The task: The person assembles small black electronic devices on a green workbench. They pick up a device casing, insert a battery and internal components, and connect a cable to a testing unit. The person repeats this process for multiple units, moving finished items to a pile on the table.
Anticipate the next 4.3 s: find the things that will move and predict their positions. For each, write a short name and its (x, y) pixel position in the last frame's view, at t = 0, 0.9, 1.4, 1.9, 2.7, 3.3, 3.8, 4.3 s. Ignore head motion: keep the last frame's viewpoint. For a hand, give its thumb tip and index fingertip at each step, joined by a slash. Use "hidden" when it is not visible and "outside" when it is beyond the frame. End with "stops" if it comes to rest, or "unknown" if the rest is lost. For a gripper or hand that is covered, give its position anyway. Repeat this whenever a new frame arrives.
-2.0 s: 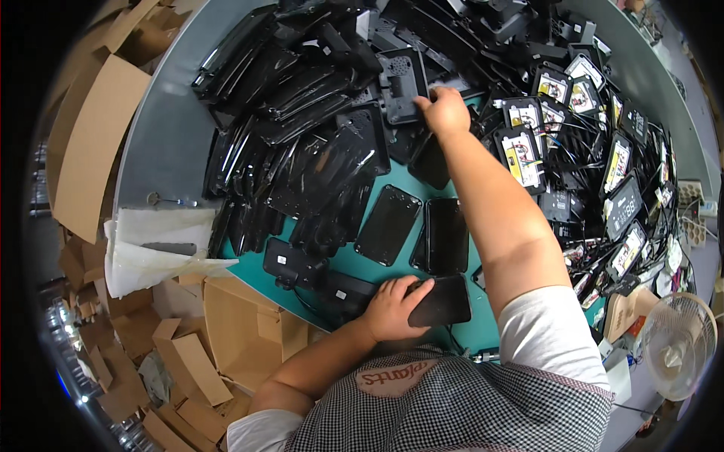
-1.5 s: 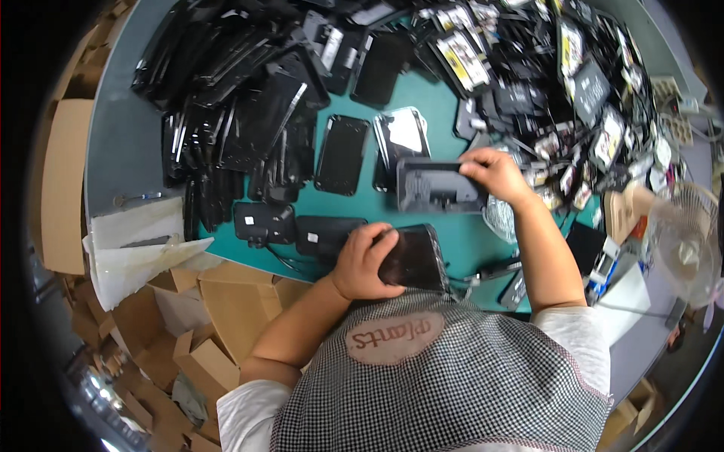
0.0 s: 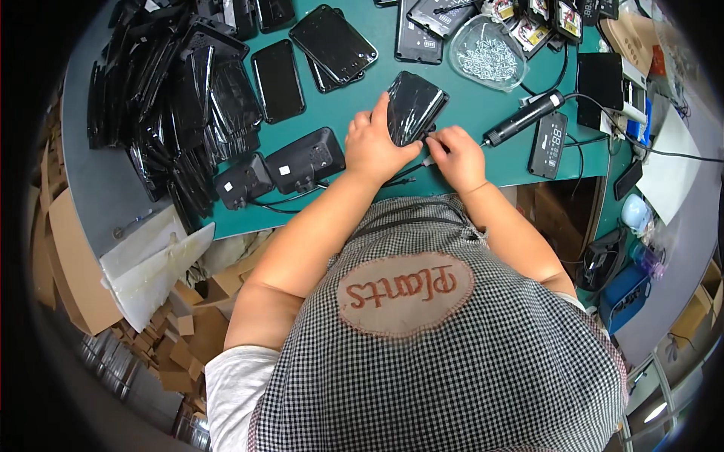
black display unit with glossy cover and cables: (412, 110) (436, 161) (446, 145) (407, 131) hidden hidden hidden hidden
black plastic back casing: (425, 122) (450, 196) (468, 167) (408, 137) (308, 104) (286, 122) (292, 119) (292, 119)
left hand: (416, 147)/(379, 95) (432, 219)/(408, 128) (428, 199)/(419, 143) (413, 182)/(391, 166) (328, 178)/(293, 155) (337, 172)/(300, 137) (328, 159)/(303, 131) (328, 158)/(304, 131)
right hand: (428, 141)/(434, 140) (460, 180)/(452, 87) (508, 78)/(461, 70) (428, 61)/(432, 77) (312, 94)/(311, 78) (305, 118)/(292, 102) outside outside

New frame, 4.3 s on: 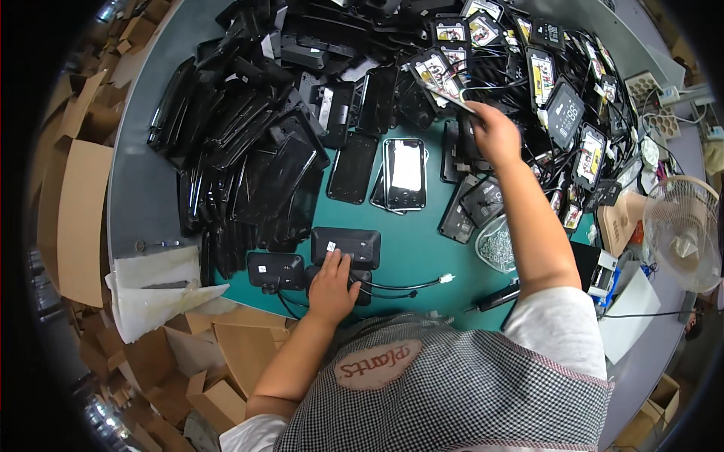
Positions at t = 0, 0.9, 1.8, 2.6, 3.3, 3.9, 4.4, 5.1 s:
black digital display module with cables: (450, 99) (455, 268) (470, 243) (457, 264) (441, 309) (454, 311) (429, 308) (392, 236)
glossy dark front cover: (353, 167) (353, 167) (356, 160) (416, 263) (439, 306) (452, 308) (428, 299) (393, 236)
left hand: (357, 284)/(346, 256) (391, 213)/(383, 194) (369, 176)/(348, 159) (402, 273)/(400, 278) (422, 346)/(440, 292) (421, 340)/(446, 307) (386, 346)/(399, 315) (399, 272)/(371, 216)
right hand: (475, 122)/(469, 104) (459, 285)/(460, 265) (476, 253)/(473, 239) (443, 285)/(435, 273) (431, 331)/(427, 313) (483, 304)/(461, 297) (470, 300)/(462, 290) (441, 273)/(438, 269)

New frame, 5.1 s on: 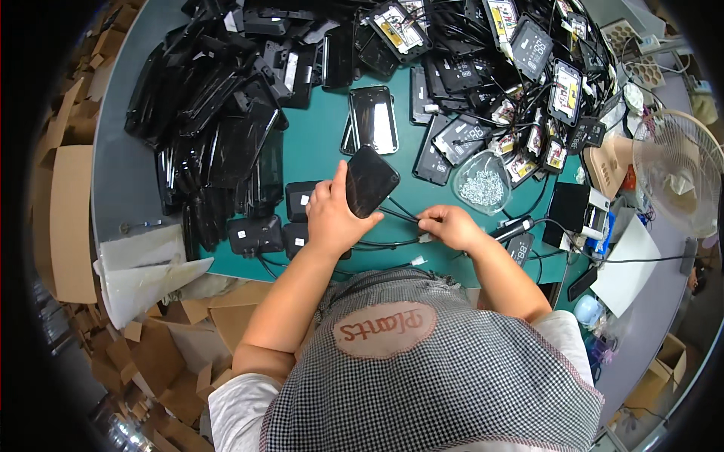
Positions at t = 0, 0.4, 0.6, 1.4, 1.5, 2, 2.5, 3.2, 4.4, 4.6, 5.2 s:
black digital display module with cables: (366, 183) (375, 183) (377, 182) (369, 183) (365, 183) (382, 226) (402, 184) (400, 184) (444, 229) hidden hidden
glossy dark front cover: (366, 182) (375, 182) (377, 181) (368, 182) (364, 182) (382, 225) (402, 183) (401, 184) (444, 227) (425, 216) hidden
black plastic back casing: (297, 75) (297, 75) (297, 75) (301, 74) (303, 78) (394, 184) hidden hidden (458, 241) (431, 228) (347, 191)
glossy dark front cover: (338, 55) (338, 55) (338, 55) (338, 55) (348, 52) (371, 55) stops
left hand: (377, 219)/(341, 162) (378, 218)/(351, 159) (381, 217)/(355, 158) (378, 215)/(348, 157) (376, 215)/(343, 157) (386, 260)/(363, 187) (404, 219)/(378, 164) (400, 218)/(383, 164) (425, 270)/(428, 227) (420, 249)/(398, 221) (356, 210)/(362, 207)
right hand: (422, 218)/(419, 216) (407, 109)/(409, 99) (371, 69)/(376, 64) (318, 97)/(315, 95) (325, 93)/(320, 92) (400, 228)/(391, 219) (417, 216)/(418, 214) (407, 211)/(410, 211) (489, 184)/(458, 176) (489, 186)/(450, 197) (360, 197)/(365, 176)

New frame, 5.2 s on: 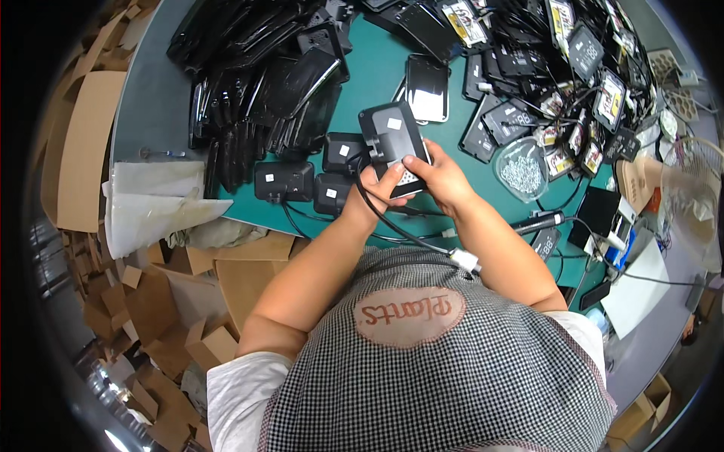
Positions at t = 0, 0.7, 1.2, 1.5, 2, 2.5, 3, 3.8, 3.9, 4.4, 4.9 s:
black plastic back casing: (395, 147) (367, 118) stops
black digital display module with cables: (509, 120) (509, 120) (506, 120) (510, 116) (467, 110) (426, 207) (461, 155) (453, 142) (461, 136) (452, 189) (445, 207)
glossy dark front cover: (301, 82) (301, 82) (301, 82) (301, 82) (301, 82) (301, 82) (301, 82) (389, 94) (411, 134) (437, 188) (443, 204)
left hand: (401, 167)/(405, 167) (362, 143)/(357, 131) (380, 152)/(375, 125) (380, 153)/(376, 124) (454, 130)/(461, 128) (365, 226)/(377, 202) (353, 93)/(337, 71) (364, 107)/(374, 101) (389, 143)/(397, 146) (417, 243)/(431, 161) (421, 252)/(430, 169)
right hand: (407, 156)/(412, 139) (383, 119)/(380, 103) (481, 125)/(490, 105) (504, 142)/(509, 112) (486, 160)/(479, 143) (450, 249)/(474, 145) (465, 173)/(462, 167) (444, 157)/(440, 149) (442, 162)/(437, 151) (436, 214)/(432, 192) (440, 243)/(425, 211)

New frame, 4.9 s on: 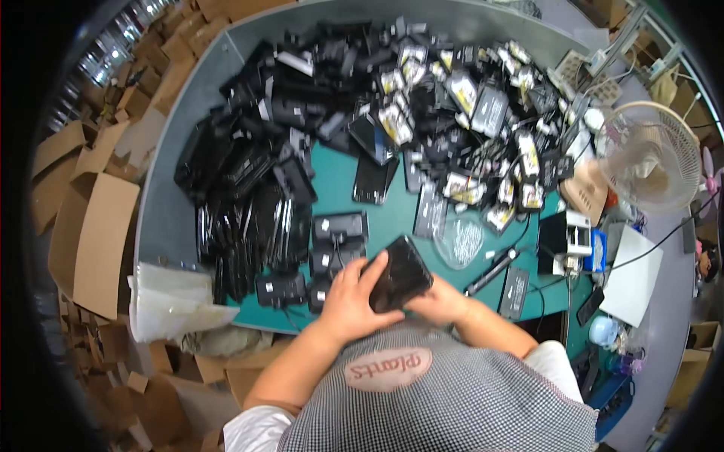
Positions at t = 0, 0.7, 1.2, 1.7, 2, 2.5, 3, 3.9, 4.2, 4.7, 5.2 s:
black digital display module with cables: (398, 276) (398, 275) (372, 265) (379, 264) (379, 297) (356, 246) (370, 249) (351, 254) (349, 246) (346, 181) (344, 184)
glossy dark front cover: (397, 275) (396, 276) (367, 252) (375, 248) (374, 293) (355, 244) (368, 246) (346, 249) (343, 241) (343, 178) (343, 183)
black plastic back casing: (294, 181) (294, 181) (294, 181) (294, 181) (294, 181) (294, 181) (294, 181) (298, 182) (333, 189) hidden hidden
left hand: (395, 317)/(381, 252) (394, 321)/(384, 264) (335, 282)/(332, 263) (345, 276)/(339, 269) (341, 332)/(370, 288) (368, 278)/(334, 232) (374, 280)/(349, 233) (355, 285)/(331, 239) (354, 278)/(329, 227) (344, 210)/(327, 171) (348, 209)/(327, 176)
right hand: (404, 304)/(386, 283) (417, 271)/(403, 267) (419, 260)/(421, 236) (417, 259)/(419, 259) (413, 274)/(408, 269) (403, 284)/(404, 265) (171, 341)/(166, 332) (312, 191)/(320, 180) (343, 175)/(343, 169) (357, 198)/(357, 196) (351, 203)/(359, 203)

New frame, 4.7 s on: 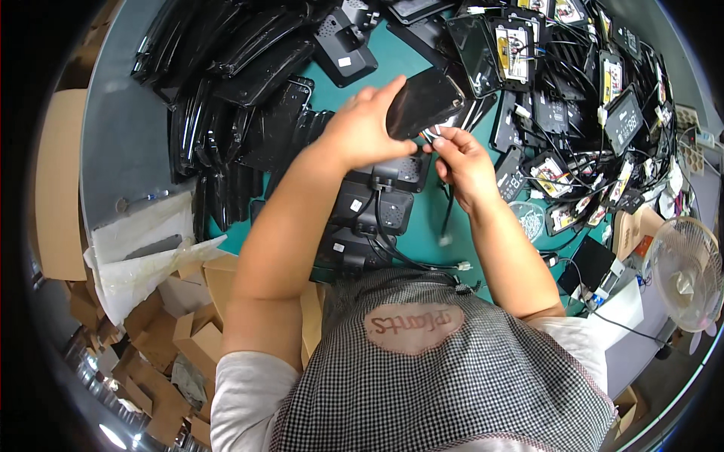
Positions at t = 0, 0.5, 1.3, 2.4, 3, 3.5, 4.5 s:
black digital display module with cables: (423, 105) (410, 98) (403, 94) (477, 241) hidden hidden hidden
glossy dark front cover: (423, 104) (410, 97) (403, 93) (477, 240) (452, 241) hidden hidden
black plastic back casing: hidden hidden hidden (474, 271) (455, 253) (439, 227) (414, 169)
left hand: (408, 149)/(398, 78) (404, 135)/(387, 76) (405, 131)/(374, 77) (449, 301)/(447, 185) (427, 288)/(407, 261) (434, 270)/(423, 235) (386, 150)/(384, 153)
right hand: (432, 140)/(429, 130) (412, 128)/(421, 131) (417, 120)/(422, 121) (515, 284)/(504, 151) (545, 201)/(501, 209) (469, 225)/(461, 185) (451, 182)/(451, 155)

